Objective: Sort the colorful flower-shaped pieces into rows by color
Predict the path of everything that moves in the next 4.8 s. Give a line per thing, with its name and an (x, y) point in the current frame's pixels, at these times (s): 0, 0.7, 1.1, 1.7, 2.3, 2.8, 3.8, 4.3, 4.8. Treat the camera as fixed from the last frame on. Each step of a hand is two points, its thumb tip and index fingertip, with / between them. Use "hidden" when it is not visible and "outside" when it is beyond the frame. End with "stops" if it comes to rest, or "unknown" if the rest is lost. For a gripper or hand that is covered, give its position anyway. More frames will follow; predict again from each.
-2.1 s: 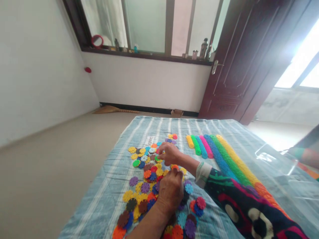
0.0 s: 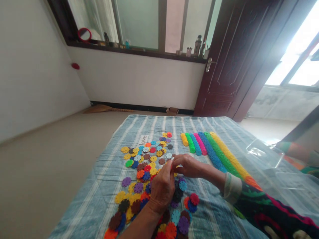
green flower piece: (129, 163) (129, 163) (129, 163) (129, 163) (129, 163) (129, 163) (129, 163) (133, 166) (136, 168)
yellow flower piece: (182, 155) (186, 143) (186, 143) (186, 144) hidden hidden hidden hidden hidden
yellow flower piece: hidden (177, 170) (177, 170) (177, 169) (186, 144) (185, 142) hidden hidden hidden
left hand: (170, 170)/(173, 160) (171, 173)/(175, 175) (171, 173)/(174, 177) (170, 171)/(174, 176) (170, 173)/(174, 178) (171, 173)/(174, 179) (171, 183)/(176, 175) (173, 182)/(180, 171) (170, 179)/(174, 178)
right hand: (173, 171)/(173, 175) (189, 142)/(187, 144) (187, 144)/(186, 145) (178, 171)/(177, 170) (187, 143)/(186, 144) (186, 143)/(182, 143) (131, 170)/(133, 165) (138, 164)/(139, 168) (144, 166)/(148, 171)

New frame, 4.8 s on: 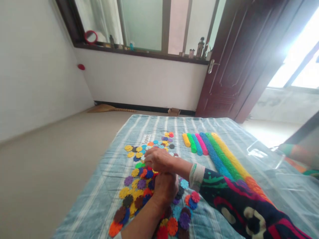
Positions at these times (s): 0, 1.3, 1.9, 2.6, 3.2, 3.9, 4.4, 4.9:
green flower piece: (140, 165) (195, 149) hidden hidden hidden hidden hidden hidden
green flower piece: hidden (139, 166) (139, 166) (147, 164) (195, 150) (194, 151) stops
right hand: (147, 164)/(151, 168) (197, 146)/(196, 148) (148, 165)/(148, 169) (149, 160)/(148, 163) (195, 148)/(194, 150) (198, 154)/(190, 148) (198, 151)/(191, 150) (193, 153)/(191, 154)

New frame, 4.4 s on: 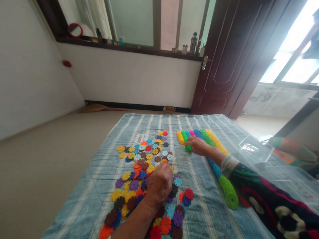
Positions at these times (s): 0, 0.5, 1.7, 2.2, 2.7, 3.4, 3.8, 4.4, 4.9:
sky blue flower piece: (150, 141) (150, 141) hidden (193, 147) (194, 149) (195, 152) (195, 152) hidden hidden
left hand: (168, 173)/(171, 177) (169, 174)/(171, 177) (168, 175)/(171, 177) (168, 173)/(171, 177) (168, 173)/(170, 178) (169, 174)/(171, 179) (173, 181)/(175, 184) (179, 185)/(179, 190) (184, 196)/(186, 199)

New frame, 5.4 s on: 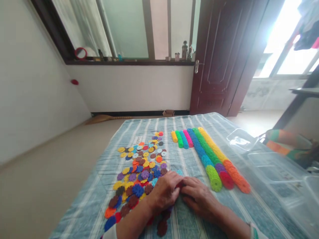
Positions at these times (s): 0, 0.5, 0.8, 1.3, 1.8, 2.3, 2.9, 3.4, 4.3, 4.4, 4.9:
red flower piece: (174, 179) (171, 173) hidden hidden hidden (162, 174) stops
left hand: (179, 188)/(182, 188) (168, 174)/(172, 177) (174, 180)/(180, 176) (164, 171)/(169, 169) (162, 173)/(169, 171) (154, 166)/(157, 168) (141, 164)/(143, 166) (148, 179)/(149, 177) (147, 174)/(148, 172) (147, 175)/(148, 172) (150, 172)/(150, 173)

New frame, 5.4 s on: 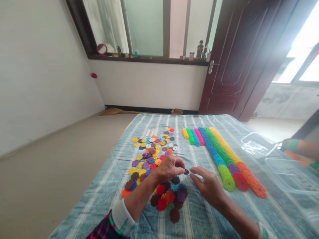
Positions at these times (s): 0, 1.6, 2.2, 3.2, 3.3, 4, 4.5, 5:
brown flower piece: (186, 172) (204, 141) (203, 143) (201, 144) (201, 144) (201, 144) hidden hidden
brown flower piece: hidden hidden hidden hidden hidden (172, 145) (202, 143) hidden
left hand: (186, 173)/(185, 173) (148, 145)/(148, 143) (149, 147)/(149, 146) (154, 149)/(152, 153) stops
right hand: (192, 175)/(189, 174) (206, 139)/(206, 142) (205, 140)/(205, 143) (175, 150)/(176, 154) (169, 148)/(171, 152) (174, 144)/(173, 145) (205, 142)/(203, 143) unknown

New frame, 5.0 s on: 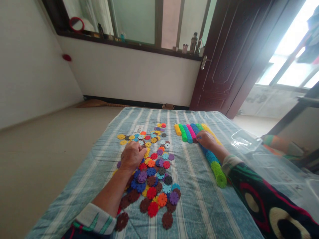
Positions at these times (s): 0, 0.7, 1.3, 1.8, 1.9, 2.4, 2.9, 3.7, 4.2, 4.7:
brown flower piece: hidden (150, 150) (159, 152) (188, 142) (196, 139) stops
left hand: (144, 149)/(140, 153) (150, 147)/(149, 151) (160, 150)/(158, 154) (158, 147)/(155, 153) (158, 149)/(155, 155) (160, 149)/(156, 155) (161, 150)/(155, 155) (160, 152)/(156, 157) stops

